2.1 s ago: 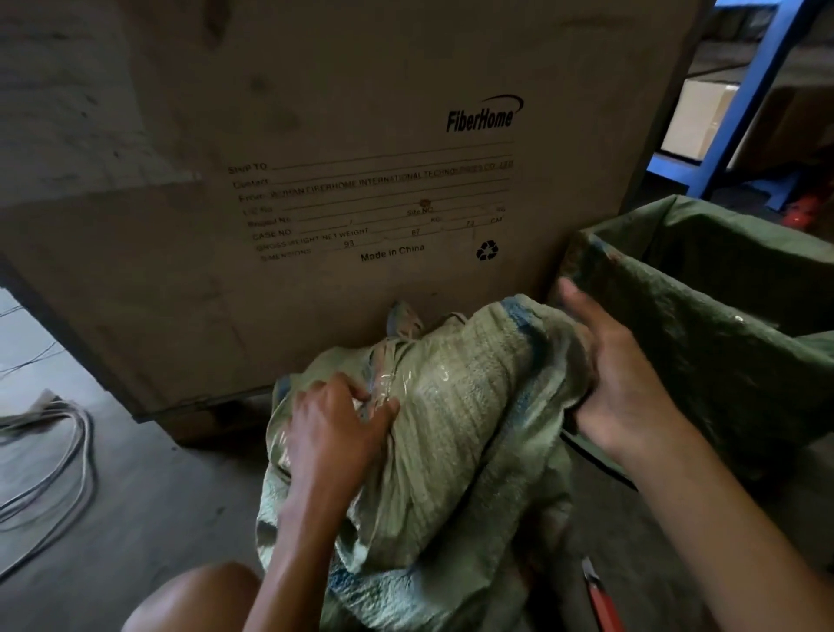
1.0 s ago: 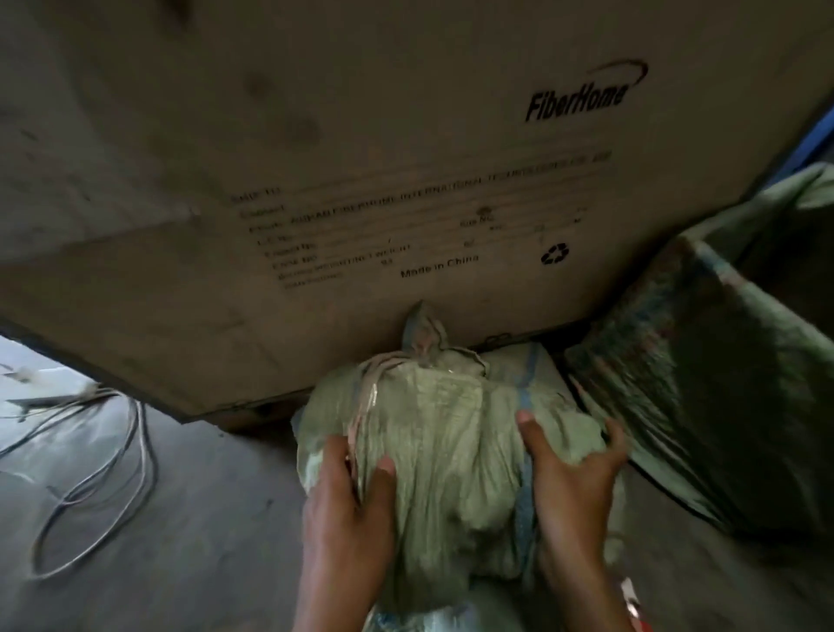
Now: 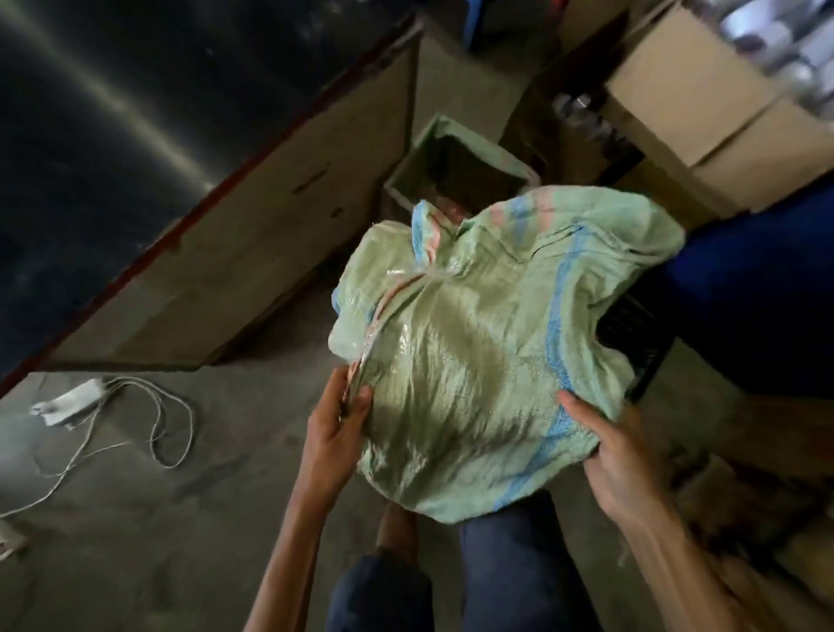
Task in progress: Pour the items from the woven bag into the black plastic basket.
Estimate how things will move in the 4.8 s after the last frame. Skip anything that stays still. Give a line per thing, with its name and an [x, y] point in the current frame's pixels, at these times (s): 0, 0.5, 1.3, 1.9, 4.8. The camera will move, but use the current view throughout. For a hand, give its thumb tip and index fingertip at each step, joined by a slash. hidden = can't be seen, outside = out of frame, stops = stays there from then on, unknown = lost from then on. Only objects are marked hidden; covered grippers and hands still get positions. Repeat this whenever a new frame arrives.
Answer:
green woven bag with blue and pink stripes: [482, 352] [621, 395] [568, 395] [545, 404] [663, 446]
left hand: [367, 385]/[374, 370] [590, 456]/[568, 443] [566, 344]/[553, 341] [532, 363]/[535, 342] [533, 374]/[551, 375]
right hand: [555, 407]/[555, 363] [672, 436]/[680, 415] [608, 363]/[619, 348] [574, 376]/[574, 371] [794, 475]/[785, 479]

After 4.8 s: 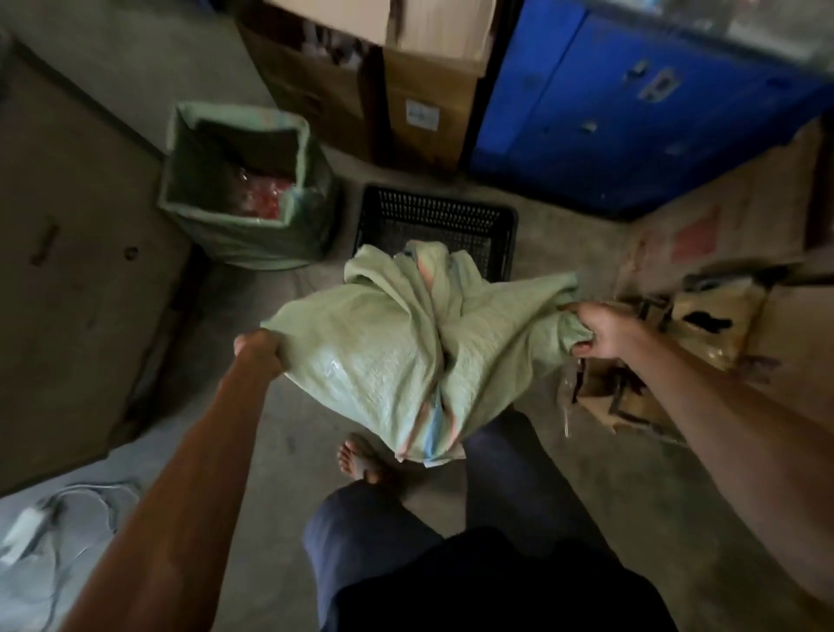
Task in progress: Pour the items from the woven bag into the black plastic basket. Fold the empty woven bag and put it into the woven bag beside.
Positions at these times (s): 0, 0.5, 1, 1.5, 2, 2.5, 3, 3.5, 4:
green woven bag with blue and pink stripes: [424, 345] [468, 239] [478, 216] [497, 213] [508, 196] [529, 161] [528, 99] [571, 71] [620, 20]
left hand: [277, 339]/[272, 337] [298, 270]/[293, 270] [329, 191]/[328, 206] [384, 186]/[371, 190] [371, 149]/[359, 156] [380, 91]/[374, 86] outside outside outside
right hand: [564, 310]/[553, 318] [627, 238]/[630, 235] [599, 183]/[613, 201] [604, 173]/[633, 178] [632, 116]/[665, 139] [662, 52]/[696, 93] outside outside outside

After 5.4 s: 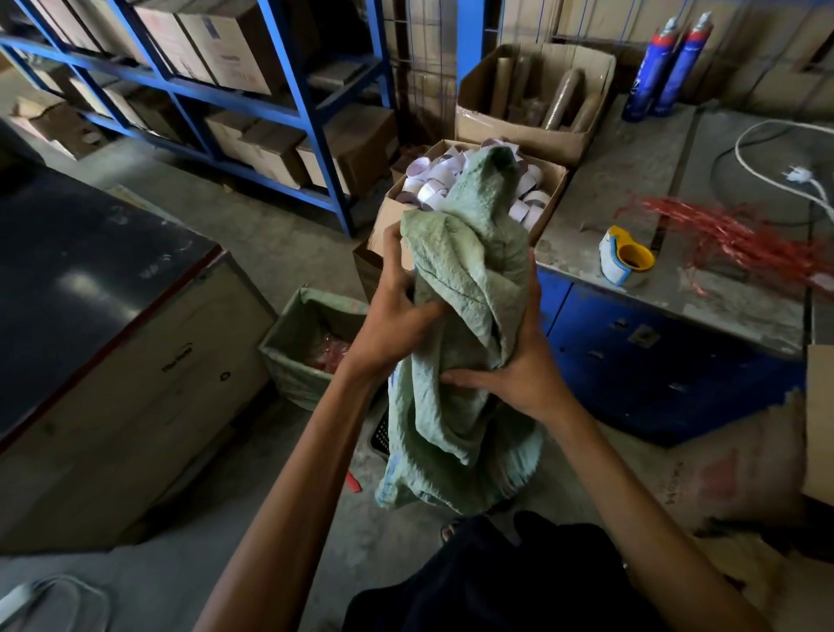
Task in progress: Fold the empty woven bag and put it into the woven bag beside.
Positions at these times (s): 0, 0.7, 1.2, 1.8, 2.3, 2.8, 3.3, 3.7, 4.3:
green woven bag with blue and pink stripes: [463, 332] [491, 259] [413, 274] [427, 306] [506, 312] [443, 302] [433, 297] [477, 309] [529, 324]
left hand: [443, 296]/[412, 229] [460, 421]/[427, 329] [435, 291]/[446, 289] [402, 261]/[406, 289] [400, 358]/[370, 342] [466, 287]/[410, 233] [313, 227]/[360, 224] unknown
right hand: [441, 373]/[505, 266] [472, 261]/[484, 230] [494, 324]/[524, 207] [485, 314]/[508, 238] [507, 271]/[501, 199] [432, 250]/[436, 147] [496, 384]/[513, 217] unknown

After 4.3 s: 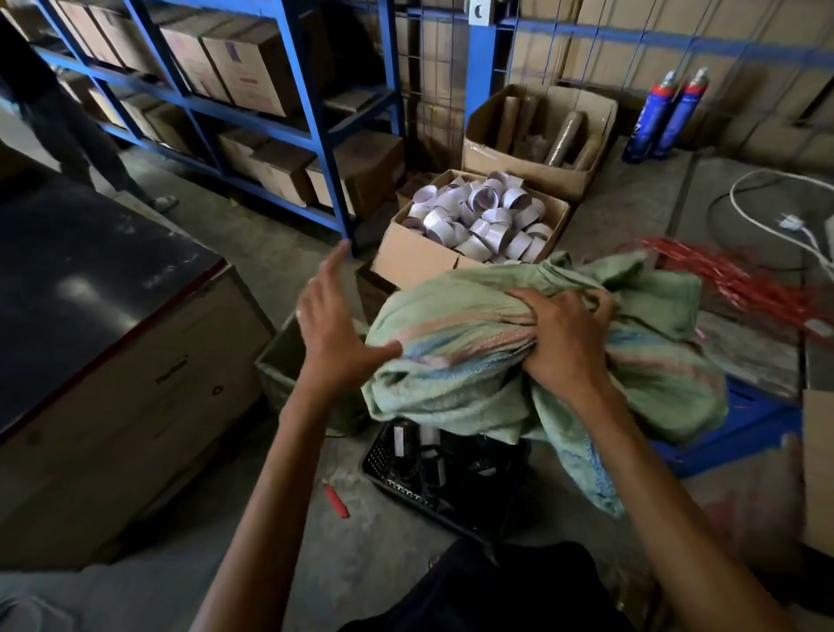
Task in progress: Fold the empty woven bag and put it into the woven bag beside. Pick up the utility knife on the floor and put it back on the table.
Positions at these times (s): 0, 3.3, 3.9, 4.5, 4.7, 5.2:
green woven bag with blue and pink stripes: [534, 358] [321, 349] stops
left hand: [408, 342]/[345, 243] [314, 345]/[299, 335] [293, 367]/[280, 362] [281, 532]/[261, 523] [289, 541]/[267, 531] [296, 537]/[271, 529]
right hand: [521, 344]/[512, 291] [338, 350]/[340, 348] [324, 347]/[333, 337] [310, 493]/[317, 486] [313, 502]/[324, 495] [324, 505]/[333, 488]

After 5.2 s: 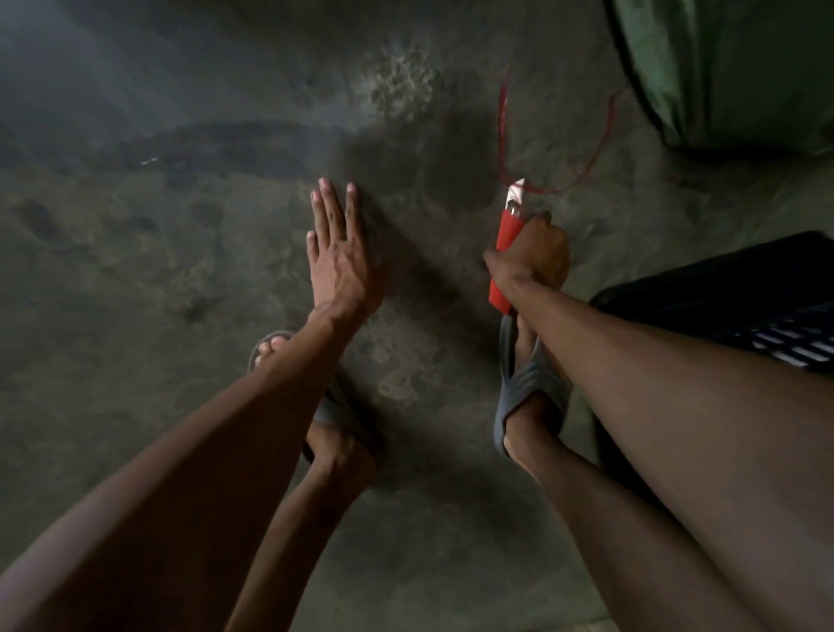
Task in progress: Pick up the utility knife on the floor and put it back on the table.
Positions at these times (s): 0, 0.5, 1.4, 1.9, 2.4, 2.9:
red utility knife: [507, 248] [533, 312] hidden hidden hidden hidden
left hand: [386, 260]/[345, 186] [342, 292]/[287, 195] unknown
right hand: [484, 250]/[528, 234] [485, 301]/[534, 277] unknown

